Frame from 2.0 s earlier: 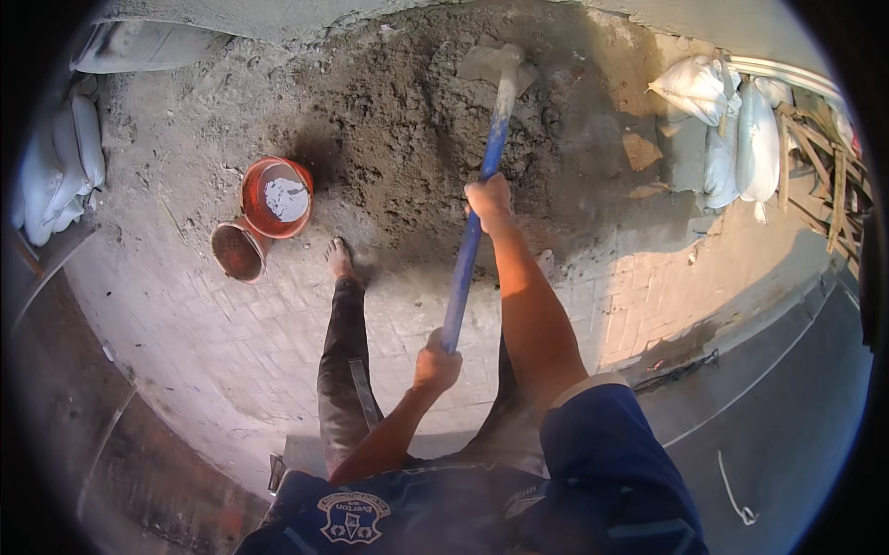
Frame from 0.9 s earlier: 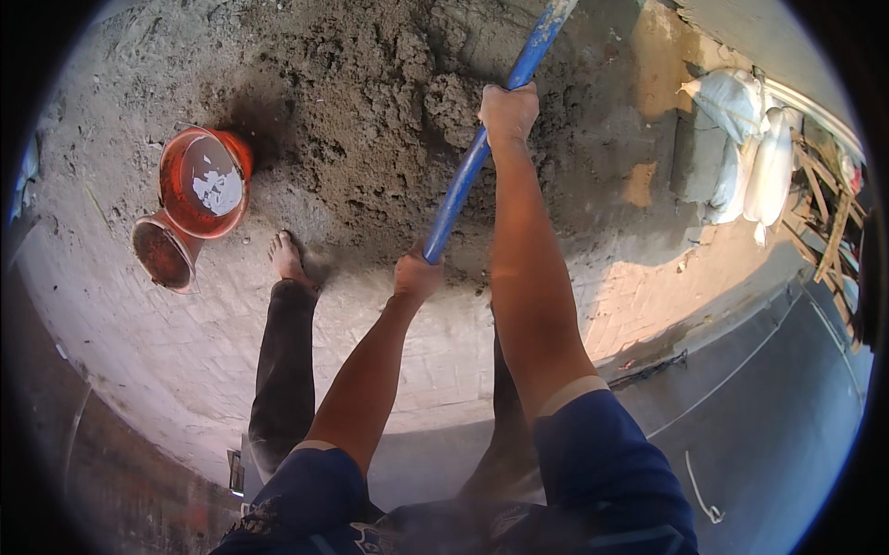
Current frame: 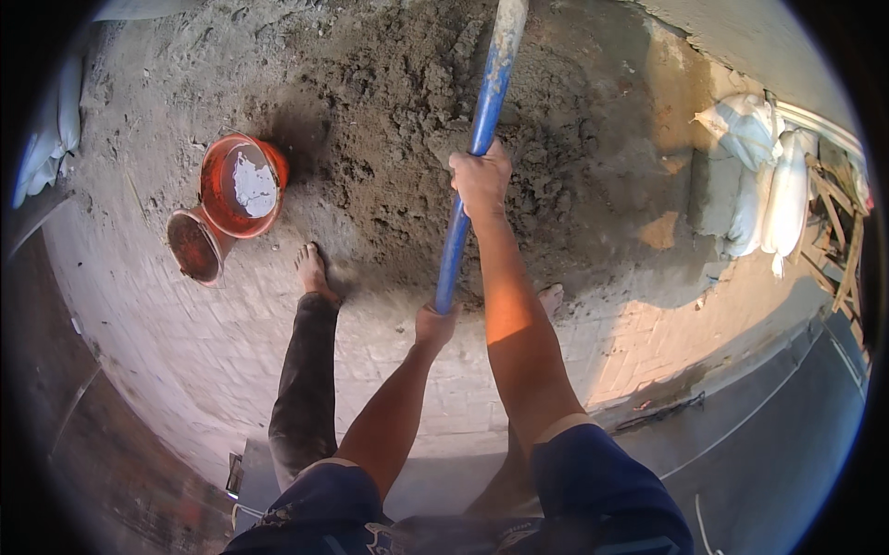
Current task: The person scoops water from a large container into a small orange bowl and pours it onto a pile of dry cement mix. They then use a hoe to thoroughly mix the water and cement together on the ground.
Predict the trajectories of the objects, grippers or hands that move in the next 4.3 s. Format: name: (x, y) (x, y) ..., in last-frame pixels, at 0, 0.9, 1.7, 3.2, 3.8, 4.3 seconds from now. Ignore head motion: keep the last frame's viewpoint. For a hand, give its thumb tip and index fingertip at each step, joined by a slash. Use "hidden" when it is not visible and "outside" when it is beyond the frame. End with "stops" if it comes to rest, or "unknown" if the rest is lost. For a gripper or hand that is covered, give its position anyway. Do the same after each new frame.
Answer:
hoe with blue handle: (486, 119) (499, 254) (489, 235) (531, 197) (527, 211) (525, 127)
left hand: (460, 306)/(450, 308) (485, 402)/(473, 400) (518, 448)/(518, 437) (508, 445)/(503, 432) (488, 409)/(479, 398) (571, 378)/(565, 372)
right hand: (456, 155)/(467, 143) (469, 311)/(473, 301) (484, 294)/(493, 283) (511, 245)/(517, 242) (488, 275)/(494, 262) (517, 170)/(520, 168)

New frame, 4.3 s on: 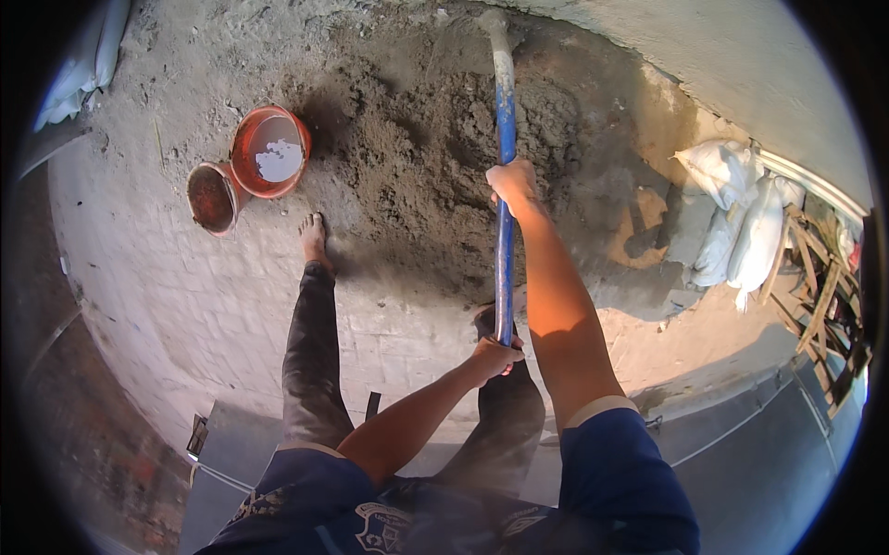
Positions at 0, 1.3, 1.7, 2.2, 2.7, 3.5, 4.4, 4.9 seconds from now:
hoe with blue handle: (507, 142) (437, 341) (528, 255) (484, 265) (578, 165) (421, 301) (488, 148) (406, 307)
left hand: (523, 355)/(519, 350) (247, 421)/(253, 405) (343, 400)/(346, 386) (361, 440)/(359, 424) (480, 284)/(473, 264) (250, 390)/(250, 367) (368, 363)/(360, 340) (253, 411)/(251, 397)
right hand: (496, 175)/(498, 173) (355, 351)/(369, 358) (470, 262)/(488, 264) (441, 291)/(459, 283) (583, 130)/(585, 132) (347, 315)/(372, 312) (468, 161)/(474, 164) (334, 334)/(351, 328)

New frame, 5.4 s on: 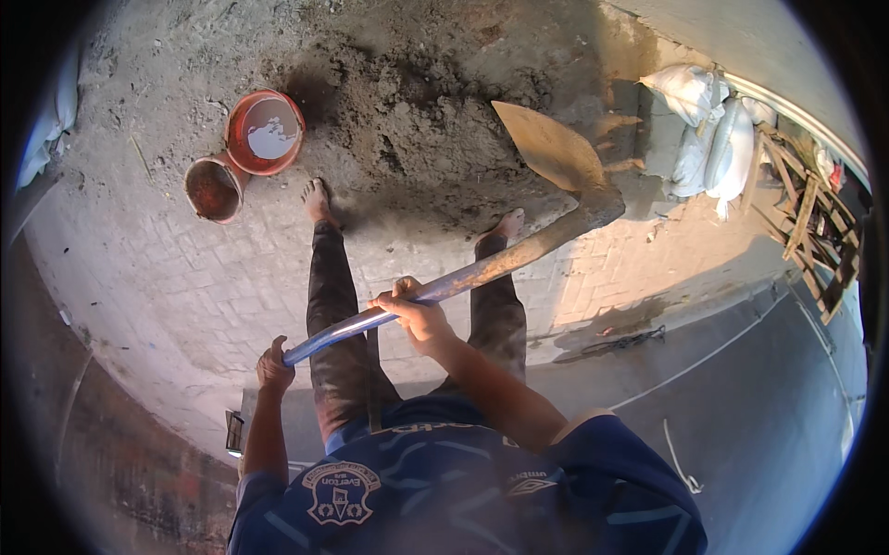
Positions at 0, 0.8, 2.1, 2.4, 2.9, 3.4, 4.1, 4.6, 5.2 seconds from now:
hoe with blue handle: (444, 287) (564, 195) (501, 151) (454, 181) (442, 202) (525, 195) (597, 277) (632, 377) (648, 400)
left hand: (285, 355)/(283, 339) (440, 300)/(431, 282) (397, 274)/(387, 259) (282, 309)/(283, 295) (278, 343)/(281, 326) (362, 291)/(365, 274) (410, 359)/(410, 334) (545, 427)/(544, 412) (544, 521)/(543, 503)
right hand: (383, 302)/(400, 297) (568, 168)/(570, 174) (504, 133)/(508, 134) (417, 181)/(433, 180) (404, 207)/(414, 206) (521, 169)/(526, 172) (595, 250)/(594, 259) (629, 341)/(630, 344) (640, 344)/(636, 340)

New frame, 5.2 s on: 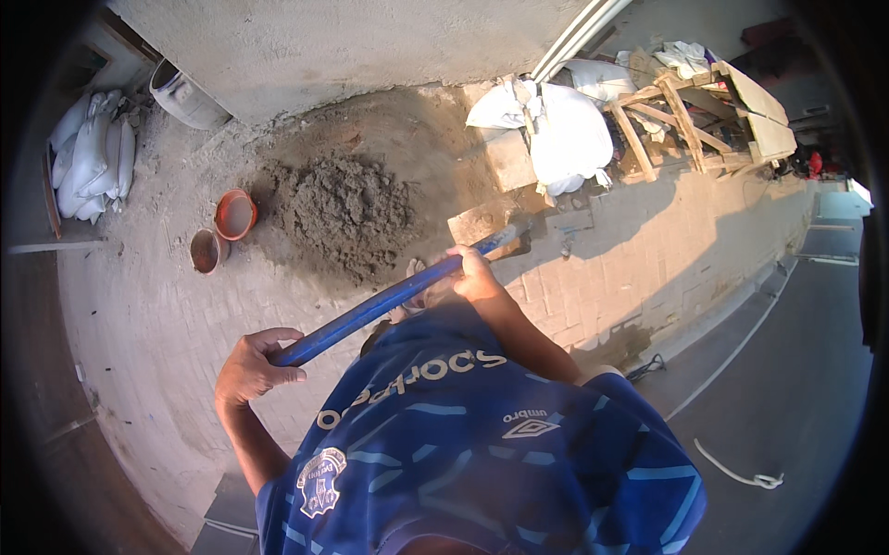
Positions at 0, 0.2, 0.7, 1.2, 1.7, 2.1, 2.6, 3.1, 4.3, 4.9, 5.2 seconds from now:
hoe with blue handle: (444, 268) (439, 261) (501, 213) (442, 175) (364, 151) (293, 143) (304, 157) (334, 155) (328, 179) (333, 183) (307, 205)
left hand: (304, 382)/(297, 342) (321, 421)/(305, 376) (456, 370)/(427, 345) (456, 345)/(424, 326) (478, 243)/(457, 239) (382, 136)/(376, 147) (373, 140)/(372, 148) (449, 149)/(447, 157) (444, 148)/(437, 159) (443, 130)/(442, 139) (371, 151)/(371, 161)
right hand: (448, 249)/(448, 251) (440, 238)/(442, 240) (495, 197)/(496, 198) (438, 158)/(440, 158) (360, 157)/(361, 156) (285, 153)/(285, 149) (295, 163)/(293, 157) (353, 162)/(350, 155) (349, 182)/(343, 177) (354, 181)/(343, 175) (303, 216)/(300, 212)

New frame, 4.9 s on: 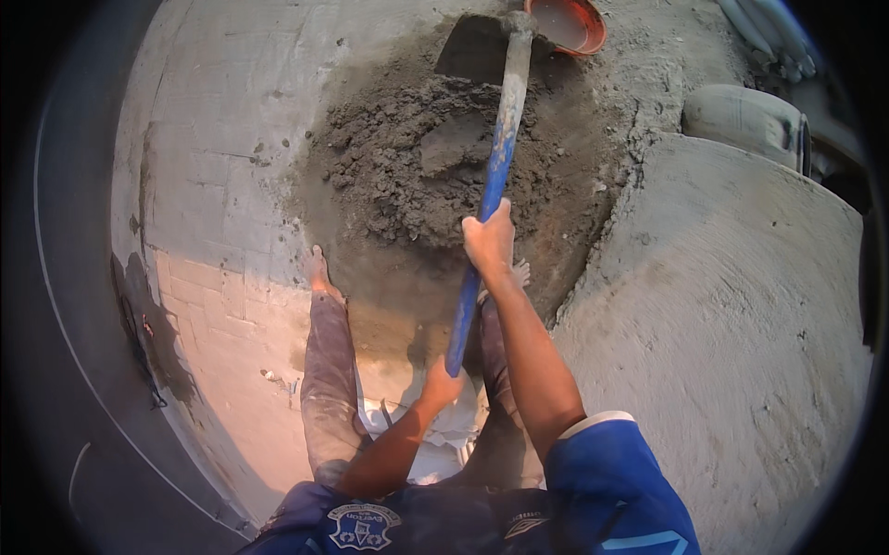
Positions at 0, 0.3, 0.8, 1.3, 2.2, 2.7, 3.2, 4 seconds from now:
hoe with blue handle: (497, 175) (495, 114) (484, 235) (514, 155) (481, 268) (443, 90) (463, 218) (371, 114)
left hand: (462, 371)/(452, 356) (500, 271)/(487, 255) (448, 435)/(441, 421) (465, 331)/(459, 319) (464, 438)/(461, 421) (491, 279)/(487, 270) (483, 435)/(479, 431) (477, 298)/(474, 288)
right hand: (473, 219)/(497, 203) (484, 94)/(493, 94) (464, 277)/(484, 263) (490, 193)/(511, 181) (476, 310)/(495, 299) (429, 108)/(443, 99) (457, 256)/(471, 243) (374, 144)/(387, 129)

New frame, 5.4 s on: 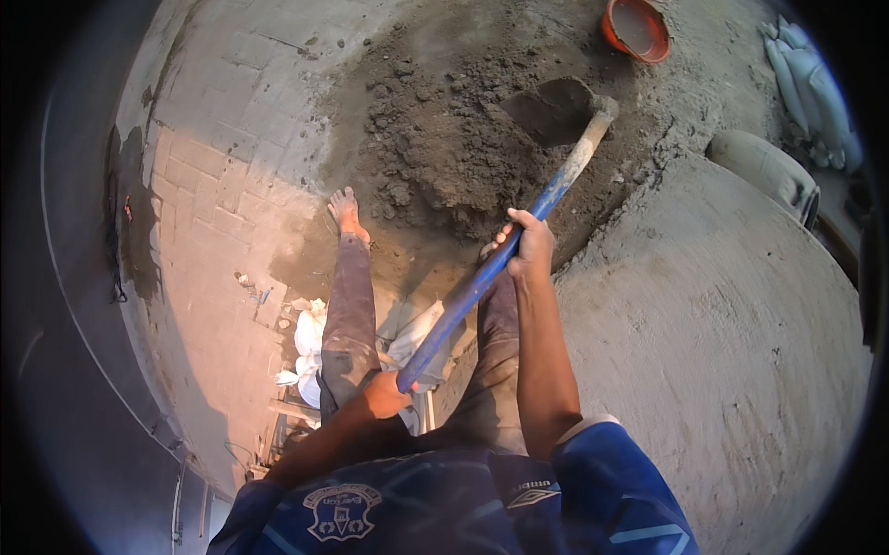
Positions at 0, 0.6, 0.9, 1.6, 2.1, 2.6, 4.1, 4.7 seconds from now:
hoe with blue handle: (542, 208) (467, 129) (415, 50) (494, 231) (332, 53) (387, 173) (494, 211) (489, 258)
left hand: (407, 401)/(411, 393) (410, 340)/(410, 330) (462, 223)/(461, 221) (467, 379)/(464, 366) (447, 196)/(447, 195) (471, 370)/(471, 359) (423, 408)/(414, 404) (419, 405)/(417, 399)
right hand: (509, 220)/(518, 222) (435, 151)/(443, 151) (406, 59)/(420, 50) (468, 263)/(482, 247) (336, 72)/(346, 57) (390, 207)/(404, 189) (471, 234)/(490, 227) (465, 288)/(481, 279)

